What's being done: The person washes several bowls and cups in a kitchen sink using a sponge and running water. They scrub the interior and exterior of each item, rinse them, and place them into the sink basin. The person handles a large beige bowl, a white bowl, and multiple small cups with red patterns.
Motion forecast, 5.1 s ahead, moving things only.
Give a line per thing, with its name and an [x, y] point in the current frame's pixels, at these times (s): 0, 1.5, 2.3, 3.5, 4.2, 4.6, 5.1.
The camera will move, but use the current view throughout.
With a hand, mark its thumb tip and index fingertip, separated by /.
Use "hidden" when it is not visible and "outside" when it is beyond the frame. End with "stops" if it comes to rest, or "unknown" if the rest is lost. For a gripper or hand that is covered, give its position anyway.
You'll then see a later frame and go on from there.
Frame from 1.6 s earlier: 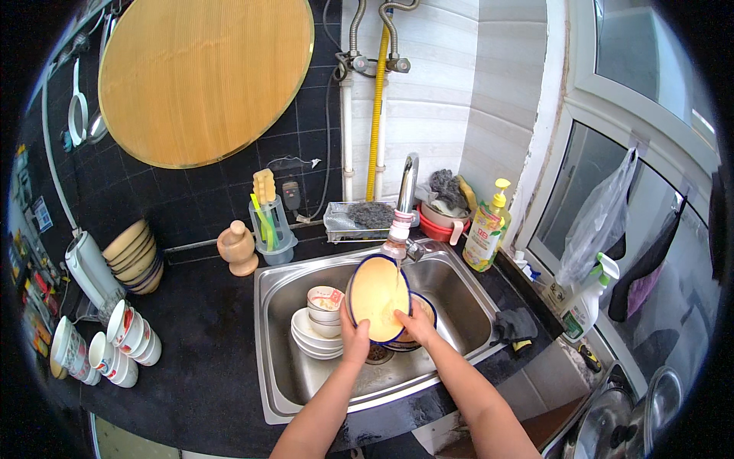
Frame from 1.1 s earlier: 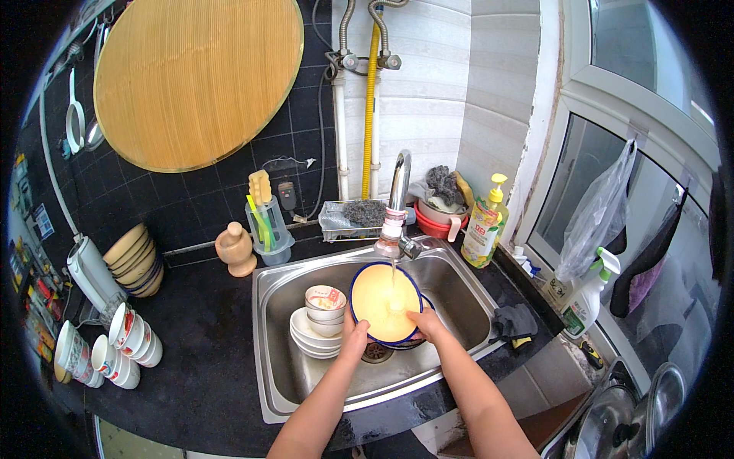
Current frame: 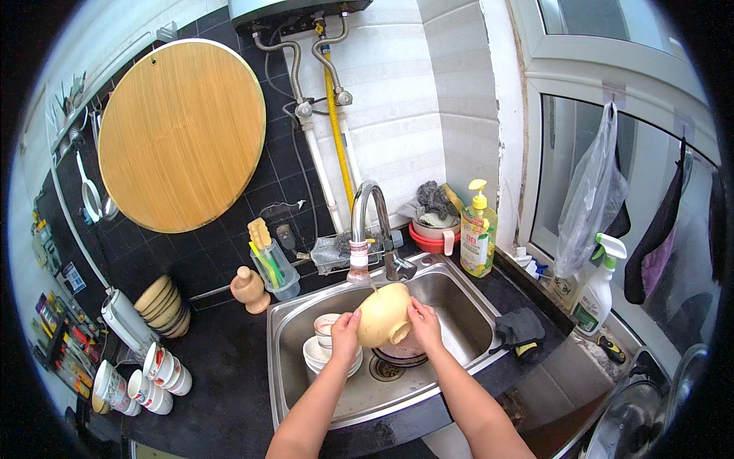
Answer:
beige enamel bowl with blue rim: [384, 316] [381, 317] [392, 327] [378, 323] [366, 313] [379, 307] [391, 310]
left hand: [358, 311]/[363, 319] [363, 283]/[370, 293] [346, 321]/[358, 320] [334, 328]/[346, 322] [334, 334]/[344, 324] [350, 330]/[356, 322] [373, 339]/[377, 330]
right hand: [410, 308]/[414, 302] [415, 304]/[410, 305] [427, 307]/[421, 308] [387, 282]/[390, 291] [397, 315]/[394, 303] [412, 312]/[407, 299] [428, 315]/[422, 301]

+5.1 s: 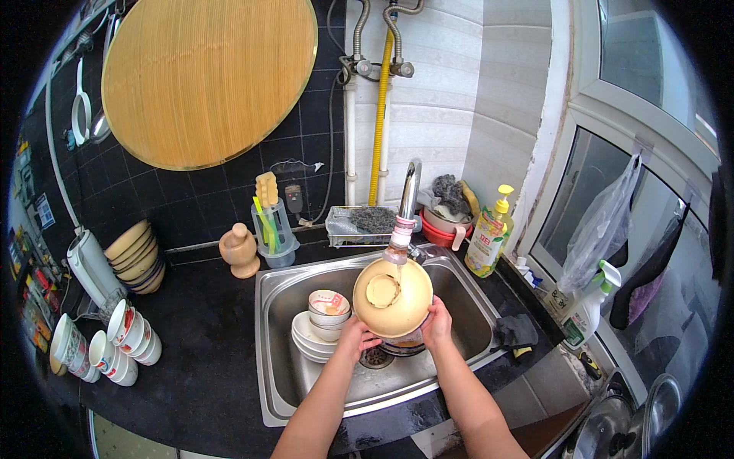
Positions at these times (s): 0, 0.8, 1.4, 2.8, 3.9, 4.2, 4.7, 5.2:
beige enamel bowl with blue rim: [392, 296] [385, 310] [379, 308] [376, 299] [371, 309] stops
left hand: [370, 324]/[373, 315] [361, 306]/[366, 309] [357, 317]/[362, 313] [376, 331]/[359, 305] [352, 315]/[341, 299] [358, 323]/[340, 299] [363, 321]/[340, 291] [360, 328]/[344, 295]
right hand: [431, 306]/[425, 291] [404, 310]/[403, 310] [384, 334]/[388, 323] [411, 300]/[412, 294] [392, 315]/[401, 312] [378, 333]/[384, 327] stops

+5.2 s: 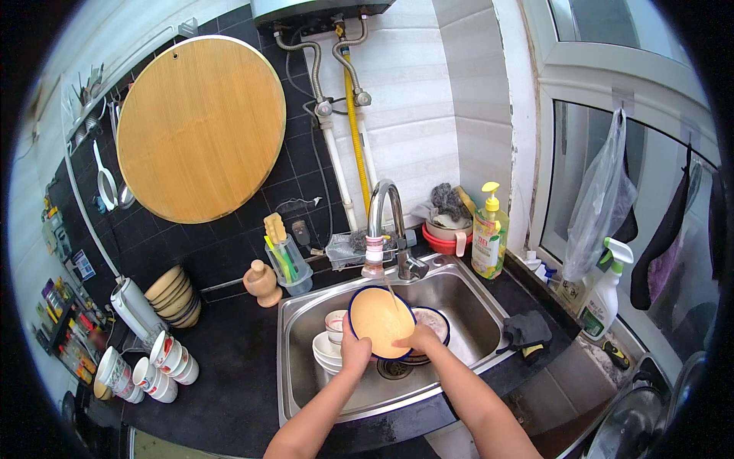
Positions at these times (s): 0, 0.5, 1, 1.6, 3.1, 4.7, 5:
beige enamel bowl with blue rim: [382, 322] [408, 341] [412, 337] [402, 323] [397, 316] stops
left hand: [369, 340]/[353, 312] [379, 352]/[384, 336] [382, 347]/[387, 330] [374, 335]/[365, 314] [393, 340]/[386, 340] [350, 326]/[371, 322] [358, 328]/[377, 323]
right hand: [395, 343]/[405, 338] [417, 324]/[412, 305] [416, 325]/[418, 307] [424, 335]/[427, 331] [436, 308]/[430, 314] [426, 317]/[423, 309] [426, 321]/[428, 305]

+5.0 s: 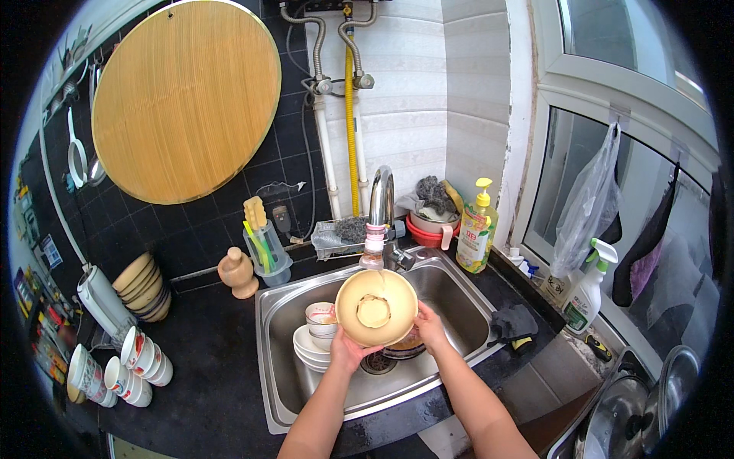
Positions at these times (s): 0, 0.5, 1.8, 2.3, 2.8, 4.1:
beige enamel bowl with blue rim: [376, 308] [384, 310] [383, 309] [377, 310] [351, 302] [315, 321]
left hand: [341, 322]/[359, 316] [356, 328]/[367, 318] [362, 334]/[365, 328] [354, 313]/[355, 316] [341, 333]/[339, 320] [289, 340]/[278, 310]
right hand: [411, 315]/[411, 298] [419, 318]/[415, 306] [421, 302]/[412, 300] [381, 340]/[375, 330] [426, 325]/[425, 305] [397, 348]/[402, 343]

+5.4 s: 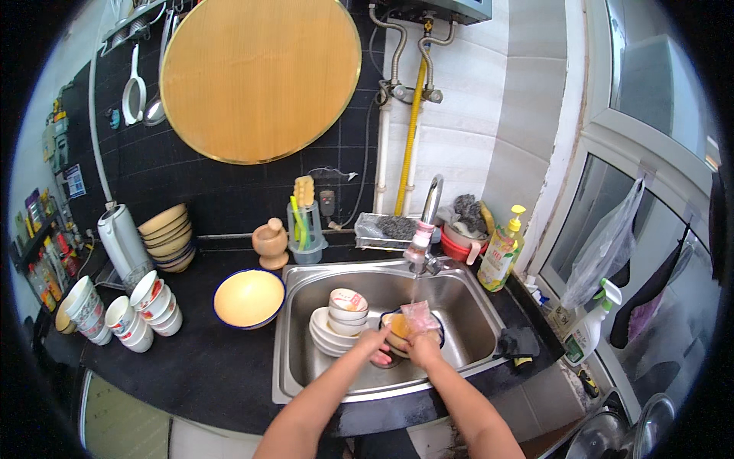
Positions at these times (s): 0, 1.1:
pink dishwashing sponge: [419, 318] [397, 322]
left hand: [389, 324]/[385, 343] [400, 333]/[394, 331]
right hand: [400, 346]/[408, 343] [397, 333]/[394, 322]

